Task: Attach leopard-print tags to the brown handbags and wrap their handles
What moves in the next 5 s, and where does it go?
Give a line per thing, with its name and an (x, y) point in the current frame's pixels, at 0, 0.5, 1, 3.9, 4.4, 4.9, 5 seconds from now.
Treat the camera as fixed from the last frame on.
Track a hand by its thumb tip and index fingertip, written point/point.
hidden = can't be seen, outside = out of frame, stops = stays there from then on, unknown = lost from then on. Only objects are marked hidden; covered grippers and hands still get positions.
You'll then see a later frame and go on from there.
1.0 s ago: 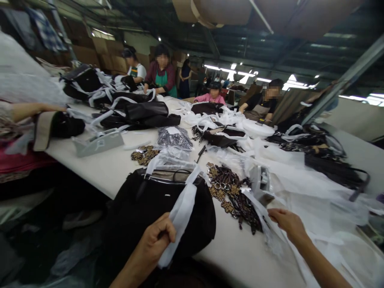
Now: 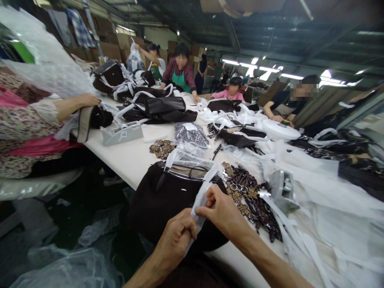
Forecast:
dark brown handbag: (241, 138) (241, 138) (241, 138) (240, 134) (249, 120) (287, 91) (286, 94)
left hand: (189, 232)/(194, 241) (197, 225)/(189, 233) (198, 224)/(192, 231) unknown
right hand: (198, 209)/(207, 201) (210, 212)/(211, 215) (210, 209)/(207, 218) (240, 138)/(240, 132) (257, 116)/(260, 116) (317, 28)/(324, 27) (296, 31)/(303, 29)

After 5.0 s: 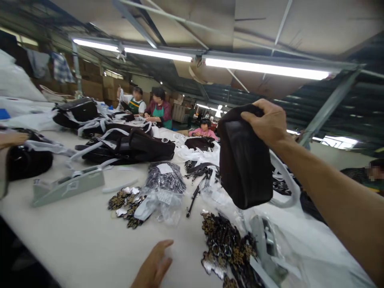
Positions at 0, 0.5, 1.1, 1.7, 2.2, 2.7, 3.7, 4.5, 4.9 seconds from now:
dark brown handbag: (246, 158) outside outside outside outside outside outside outside outside
left hand: (169, 257)/(173, 243) (114, 284)/(127, 265) outside/(134, 268) (141, 265)/(144, 255) (127, 245)/(125, 241) outside outside outside outside/(164, 278)
right hand: (242, 114)/(246, 113) outside outside (175, 187)/(175, 184) (171, 240)/(166, 240) (180, 228)/(172, 218) (183, 280)/(172, 274) outside (166, 285)/outside

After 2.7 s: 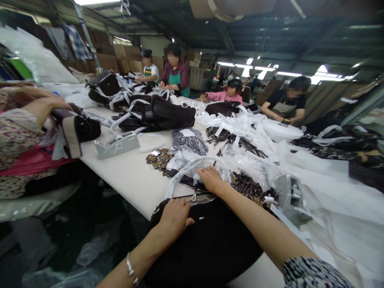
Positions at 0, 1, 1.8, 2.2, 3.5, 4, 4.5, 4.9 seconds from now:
dark brown handbag: (207, 240) (215, 248) (196, 215) (204, 215) (195, 209) (192, 212) (193, 216) (193, 217)
left hand: (194, 220)/(191, 213) (206, 221)/(207, 220) (215, 223)/(206, 224) (199, 211)/(195, 204) (204, 213)/(203, 204) (206, 223)/(198, 213) (205, 215)/(203, 206) (204, 213)/(201, 208)
right hand: (205, 178)/(197, 171) (211, 203)/(202, 200) (210, 230)/(209, 224) (196, 209)/(199, 214) (209, 205)/(207, 200) (212, 215)/(207, 207) (210, 212)/(207, 207) (208, 209)/(208, 208)

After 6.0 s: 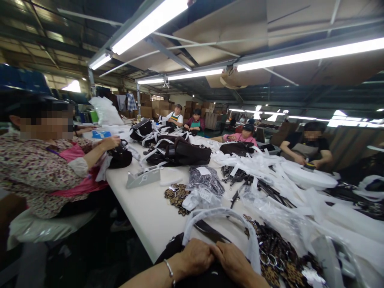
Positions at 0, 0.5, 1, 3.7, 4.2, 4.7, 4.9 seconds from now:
dark brown handbag: (207, 272) (208, 271) (205, 275) hidden hidden (206, 242) (206, 242)
brown handbag with white band: hidden (206, 145) (206, 145) (206, 145) (212, 143) (220, 152) (223, 177)
left hand: (215, 254)/(210, 258) (215, 254)/(210, 258) (214, 252)/(211, 257) (223, 162)/(218, 160) (234, 113)/(232, 115) (246, 95)/(244, 98) (261, 60)/(258, 69)

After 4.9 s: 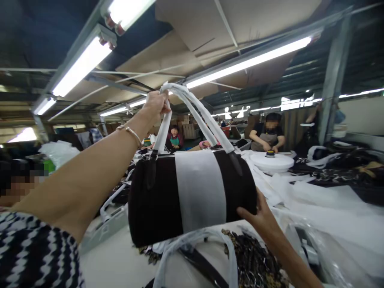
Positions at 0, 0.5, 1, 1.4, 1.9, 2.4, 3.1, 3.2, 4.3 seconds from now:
brown handbag with white band: (193, 194) (203, 207) (177, 279) (188, 258) (179, 242) outside outside outside outside
left hand: (168, 89)/(169, 96) (153, 101)/(152, 110) (129, 184)/(133, 184) (120, 167)/(131, 166) (141, 110)/(157, 110) (148, 186)/(151, 183) outside outside outside
right hand: (238, 205)/(249, 184) (243, 241)/(250, 219) outside (178, 221)/(177, 195) (197, 199)/(202, 195) (242, 287)/(236, 275) outside outside outside

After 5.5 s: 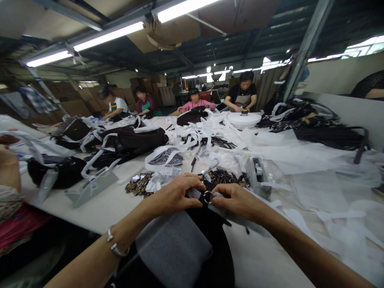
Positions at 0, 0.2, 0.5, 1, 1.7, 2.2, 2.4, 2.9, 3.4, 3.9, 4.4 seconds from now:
left hand: (200, 204)/(206, 193) (204, 205)/(210, 195) (207, 205)/(207, 196) (199, 189)/(196, 194) (200, 199)/(201, 198) (199, 196)/(199, 195) (199, 197)/(200, 195) (199, 196)/(199, 195) (198, 197)/(199, 195) (202, 202)/(202, 198) (200, 204)/(200, 200)
right hand: (216, 200)/(213, 202) (215, 198)/(210, 202) (211, 199)/(208, 196) (202, 201)/(202, 189) (204, 212)/(203, 198) (201, 208)/(200, 198) (202, 206)/(202, 198) (205, 202)/(203, 196) (205, 199)/(207, 197) (211, 206)/(208, 200) (206, 208)/(205, 202)

